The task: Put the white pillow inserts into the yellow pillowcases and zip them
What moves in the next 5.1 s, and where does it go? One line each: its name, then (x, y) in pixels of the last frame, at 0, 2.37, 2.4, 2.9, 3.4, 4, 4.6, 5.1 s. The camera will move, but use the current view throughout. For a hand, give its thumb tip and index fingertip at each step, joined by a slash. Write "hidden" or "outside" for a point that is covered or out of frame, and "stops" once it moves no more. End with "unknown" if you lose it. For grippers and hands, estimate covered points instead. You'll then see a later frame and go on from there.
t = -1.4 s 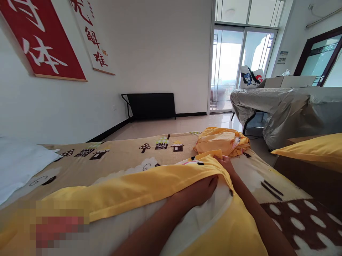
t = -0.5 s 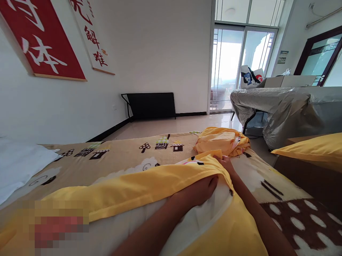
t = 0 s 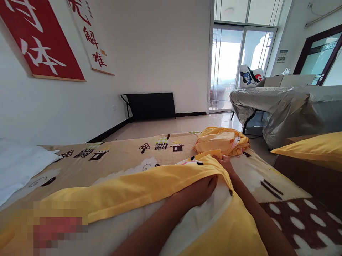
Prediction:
yellow pillowcase with white pillow insert: (144, 210) hidden hidden hidden hidden outside outside hidden
right hand: (212, 156)/(213, 160) (229, 105)/(235, 118) (241, 98)/(246, 114) unknown

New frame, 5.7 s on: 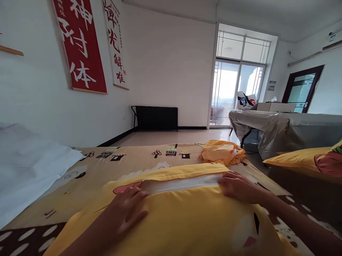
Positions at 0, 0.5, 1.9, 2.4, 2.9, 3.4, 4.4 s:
yellow pillowcase with white pillow insert: (176, 213) (173, 222) (155, 206) (161, 203) (164, 196) stops
left hand: (147, 208)/(148, 200) (144, 196)/(135, 210) (69, 155)/(72, 155) unknown
right hand: (224, 194)/(219, 187) (216, 177)/(223, 183) (217, 156)/(223, 163) (205, 165)/(207, 169) stops

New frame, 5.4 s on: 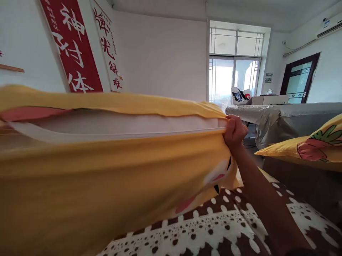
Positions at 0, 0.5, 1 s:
yellow pillowcase with white pillow insert: (115, 167) (113, 187) (121, 186)
right hand: (227, 120)/(221, 119) (197, 172)/(196, 171) (203, 179)/(201, 182)

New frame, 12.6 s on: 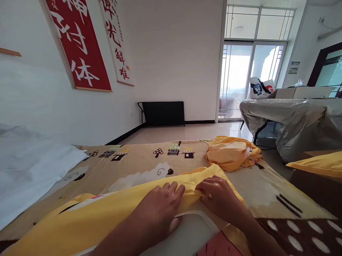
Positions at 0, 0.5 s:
left hand: (177, 216)/(182, 201) (171, 209)/(181, 210)
right hand: (204, 196)/(198, 197) (188, 225)/(184, 201)

